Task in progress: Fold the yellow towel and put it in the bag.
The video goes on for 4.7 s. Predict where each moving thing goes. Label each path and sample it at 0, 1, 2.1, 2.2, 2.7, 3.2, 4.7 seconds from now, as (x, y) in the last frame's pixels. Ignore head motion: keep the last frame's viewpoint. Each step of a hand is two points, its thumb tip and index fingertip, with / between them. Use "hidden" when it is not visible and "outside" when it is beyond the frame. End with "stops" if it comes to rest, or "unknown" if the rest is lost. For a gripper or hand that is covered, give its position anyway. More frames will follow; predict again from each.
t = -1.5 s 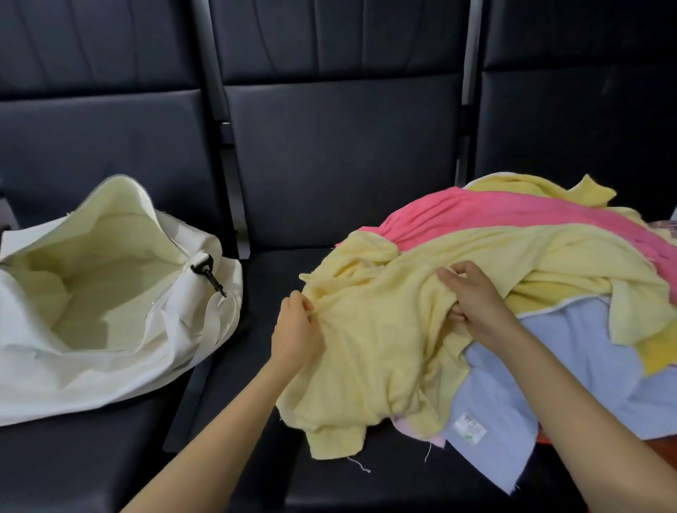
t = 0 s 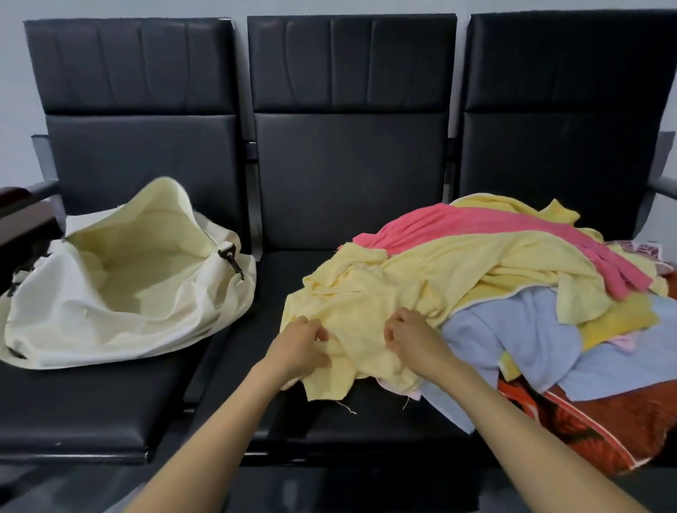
pale yellow towel: (358, 312) (364, 316) (435, 413) (448, 404) (393, 326) (381, 298) (345, 357)
left hand: (330, 357)/(324, 338) (362, 335)/(322, 293) (268, 270)/(268, 262) (248, 280)/(259, 271) (231, 229)/(227, 226) (247, 219)/(243, 225) (249, 318)/(247, 327)
right hand: (384, 340)/(386, 339) (400, 289)/(397, 292) (470, 249)/(463, 244) (481, 230)/(475, 227) (475, 224)/(487, 239) (461, 214)/(460, 216) (431, 311)/(427, 307)

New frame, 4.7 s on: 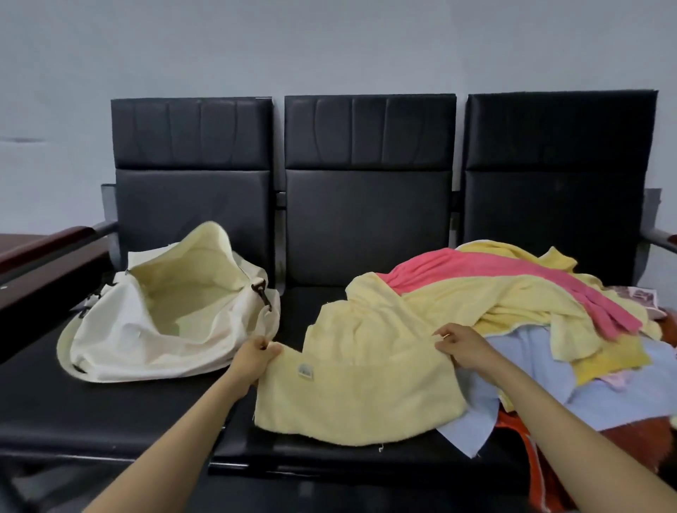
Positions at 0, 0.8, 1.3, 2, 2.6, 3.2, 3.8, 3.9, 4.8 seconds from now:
pale yellow towel: (362, 376) (366, 371) (364, 371) (366, 367) (375, 345) (373, 222) (379, 257) (378, 261) (367, 322)
left hand: (278, 344)/(275, 352) (312, 369)/(301, 362) (311, 349)/(307, 357) (297, 344)/(301, 334) (291, 300)/(297, 284) (250, 134)/(248, 118) (242, 84)/(245, 78) (251, 111)/(257, 97) (243, 239)/(268, 224)
right hand: (436, 344)/(433, 341) (428, 341)/(433, 341) (425, 339)/(429, 337) (448, 327)/(428, 317) (460, 313)/(437, 284) (513, 155)/(517, 105) (533, 90)/(527, 73) (522, 108)/(517, 86) (489, 211)/(478, 195)

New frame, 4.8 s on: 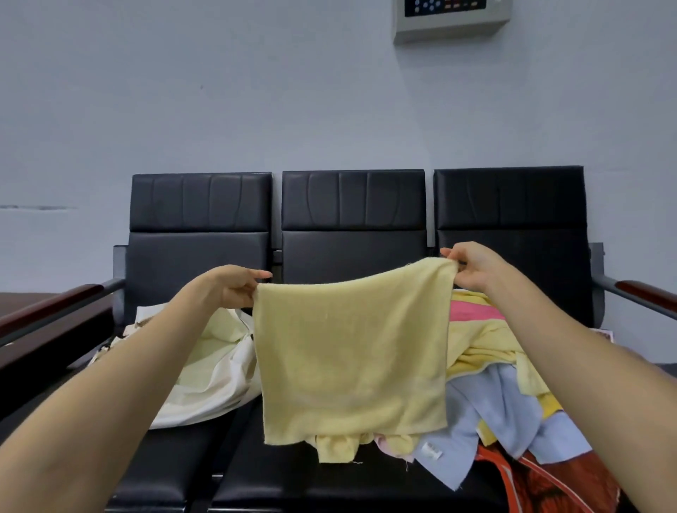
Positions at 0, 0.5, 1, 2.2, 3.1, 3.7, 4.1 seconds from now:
pale yellow towel: (354, 360) (352, 304) (357, 297) (361, 324) (347, 445) (346, 467) (351, 474)
left hand: (251, 292)/(271, 279) (254, 222)/(256, 205) (243, 195)/(246, 177) (238, 209)/(217, 198) (250, 384)/(254, 382) (255, 469)/(252, 476) (279, 440)/(268, 414)
right hand: (446, 266)/(437, 253) (454, 213)/(449, 201) (465, 196)/(464, 176) (472, 209)/(468, 200) (430, 389)/(430, 382) (456, 490)/(449, 479) (418, 430)/(413, 415)

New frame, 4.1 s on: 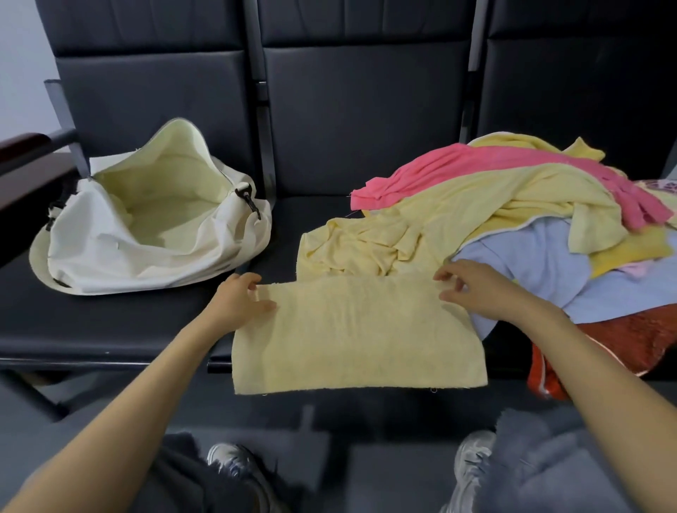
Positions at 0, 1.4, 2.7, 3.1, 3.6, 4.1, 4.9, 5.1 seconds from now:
pale yellow towel: (358, 334) (363, 287) (410, 288) (413, 286) (384, 245) (382, 231) (369, 218) (390, 177)
left hand: (277, 304)/(263, 278) (312, 240)/(319, 219) (373, 277)/(354, 265) (390, 276)/(378, 276) (344, 212)/(331, 187) (343, 237)/(340, 184) (383, 187)/(394, 133) (401, 138)/(417, 86)
right hand: (437, 293)/(432, 278) (381, 302)/(368, 276) (451, 281)/(458, 278) (443, 279)/(454, 273) (434, 213)/(440, 180) (418, 237)/(415, 183) (400, 253)/(387, 227) (421, 218)/(410, 224)

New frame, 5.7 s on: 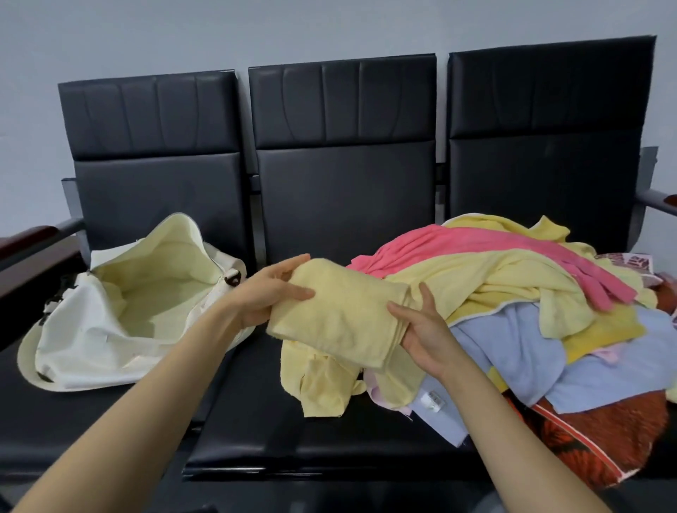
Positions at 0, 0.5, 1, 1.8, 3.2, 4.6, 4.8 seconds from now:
pale yellow towel: (341, 312) (341, 345) (336, 337) (341, 341) (173, 269) (140, 291) (141, 288)
left hand: (316, 297)/(317, 259) (320, 346)/(317, 299) (304, 338)/(305, 299) (305, 352)/(300, 335) (148, 285)/(138, 281) (143, 305)/(136, 302) (144, 303)/(145, 305)
right hand: (388, 303)/(409, 279) (365, 363)/(360, 307) (369, 345)/(362, 295) (378, 334)/(380, 317) (198, 265)/(213, 240) (170, 287)/(172, 282) (183, 279)/(175, 274)

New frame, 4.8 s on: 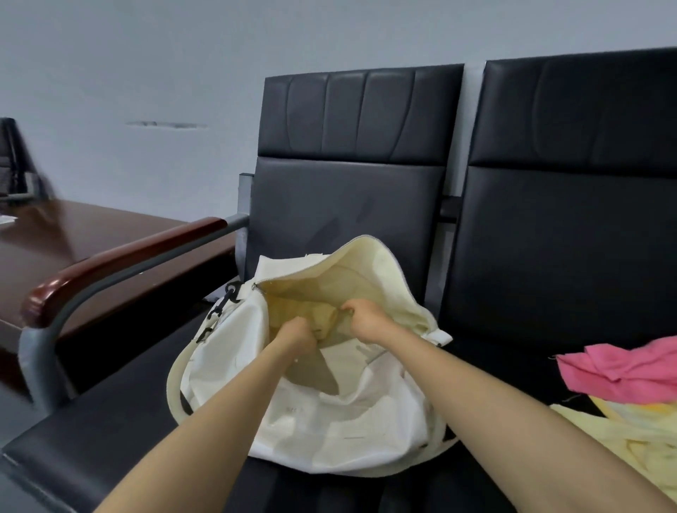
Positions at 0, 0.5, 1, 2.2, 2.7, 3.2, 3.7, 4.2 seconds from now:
pale yellow towel: (304, 317) (302, 331) stops
pale yellow towel: (624, 444) (624, 444) outside outside outside (610, 478) (614, 463) (576, 490)
left hand: (304, 339)/(302, 339) (532, 441)/(511, 400) outside (673, 486)/outside (643, 463)/(637, 468) outside outside (521, 482)/(516, 450)
right hand: (355, 319)/(342, 308) outside outside outside outside outside outside outside

